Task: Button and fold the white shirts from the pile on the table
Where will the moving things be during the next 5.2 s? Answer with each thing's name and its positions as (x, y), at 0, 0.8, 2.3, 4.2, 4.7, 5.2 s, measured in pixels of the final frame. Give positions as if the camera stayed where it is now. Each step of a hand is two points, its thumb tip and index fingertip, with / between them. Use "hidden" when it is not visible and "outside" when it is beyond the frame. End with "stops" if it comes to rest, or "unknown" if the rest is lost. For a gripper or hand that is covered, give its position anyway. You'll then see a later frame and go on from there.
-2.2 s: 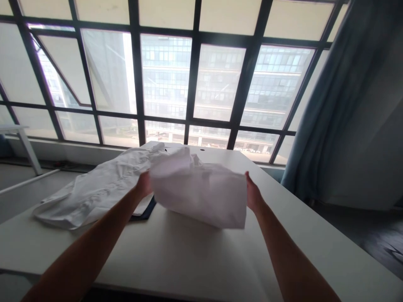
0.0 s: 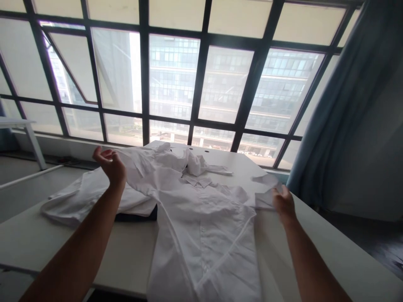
white button-up shirt: (203, 228) (200, 233) (201, 236) (199, 239) (200, 241) (205, 246)
left hand: (120, 155)/(110, 146) (196, 208)/(197, 206) (199, 203)/(202, 203) (192, 201)/(194, 202) (202, 192)/(194, 203) (208, 210)/(198, 217)

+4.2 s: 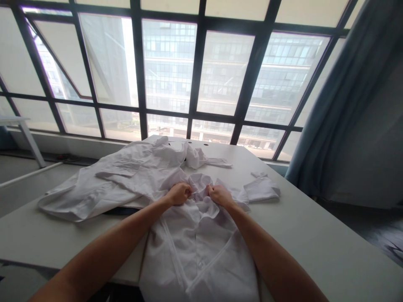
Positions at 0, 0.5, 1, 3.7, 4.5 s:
white button-up shirt: (197, 231) (197, 233) (201, 237) (128, 170) (121, 175)
left hand: (190, 194)/(192, 195) (200, 184)/(192, 196) (206, 203)/(195, 209) (162, 178)/(160, 170) (196, 195)/(196, 189)

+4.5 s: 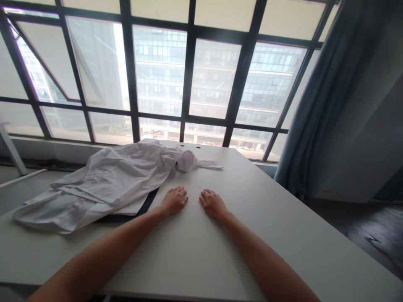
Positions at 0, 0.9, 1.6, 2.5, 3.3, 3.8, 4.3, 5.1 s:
white button-up shirt: (110, 180) (110, 180) (110, 180) (176, 226) (191, 221) (194, 209) (196, 199) (193, 191)
left hand: (187, 198)/(187, 192) (187, 199)/(188, 193) (155, 170)/(156, 172) (156, 196)/(159, 188) (166, 208)/(167, 202) (167, 190)/(170, 183) (161, 205)/(169, 200) (158, 172)/(159, 172)
right hand: (201, 198)/(201, 195) (202, 199)/(200, 196) (213, 192)/(211, 193) (207, 204)/(203, 199) (217, 202)/(215, 198) (222, 194)/(221, 190) (224, 199)/(218, 196) (226, 198)/(227, 202)

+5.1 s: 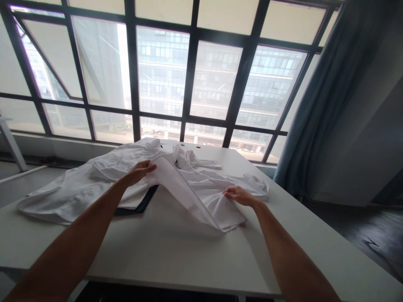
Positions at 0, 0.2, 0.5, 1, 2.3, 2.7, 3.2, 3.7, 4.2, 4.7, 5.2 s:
white button-up shirt: (192, 186) (192, 182) (190, 218) (191, 218) (196, 221) (195, 221) (195, 223) (195, 223) (195, 224) (195, 223) (196, 230)
right hand: (224, 194)/(225, 198) (241, 182)/(240, 191) (237, 187)/(235, 192) (228, 208)/(225, 202) (194, 203)/(198, 204) (197, 196)/(198, 199) (195, 198)/(198, 200) (195, 199)/(198, 201) (196, 199)/(198, 201) (201, 197)/(202, 193) (196, 182)/(199, 187)

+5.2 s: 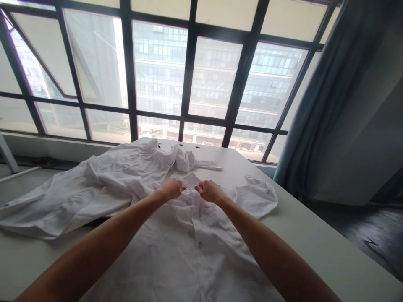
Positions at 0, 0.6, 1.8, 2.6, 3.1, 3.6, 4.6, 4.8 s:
white button-up shirt: (196, 242) (194, 236) (194, 237) (194, 238) (195, 237) (194, 222) (192, 224) (192, 228)
left hand: (186, 188)/(181, 191) (190, 190)/(189, 191) (195, 190)/(190, 196) (195, 190)/(191, 195) (190, 194)/(189, 188) (181, 176)/(186, 172) (177, 181)/(178, 172) (178, 177)/(179, 179)
right hand: (196, 187)/(199, 192) (190, 192)/(195, 193) (194, 191)/(192, 193) (193, 192)/(193, 194) (199, 191)/(199, 185) (201, 177)/(198, 171) (206, 181)/(204, 177) (204, 180)/(205, 183)

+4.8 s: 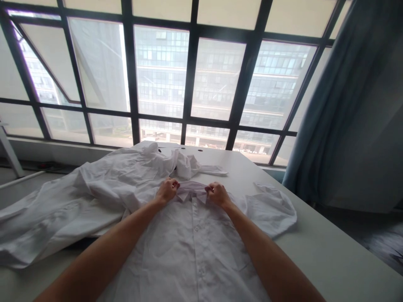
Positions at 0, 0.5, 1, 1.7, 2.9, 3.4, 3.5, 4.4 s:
left hand: (178, 185)/(179, 187) (179, 175)/(178, 174) (182, 180)/(180, 175) (182, 178)/(182, 166) (181, 186)/(181, 187) (182, 180)/(186, 177) (185, 180)/(188, 177) (180, 173)/(181, 173)
right hand: (207, 188)/(208, 193) (210, 181)/(211, 188) (217, 184)/(215, 182) (212, 189)/(213, 187) (217, 184)/(214, 180) (208, 187)/(207, 181) (207, 186)/(204, 183) (210, 177)/(216, 175)

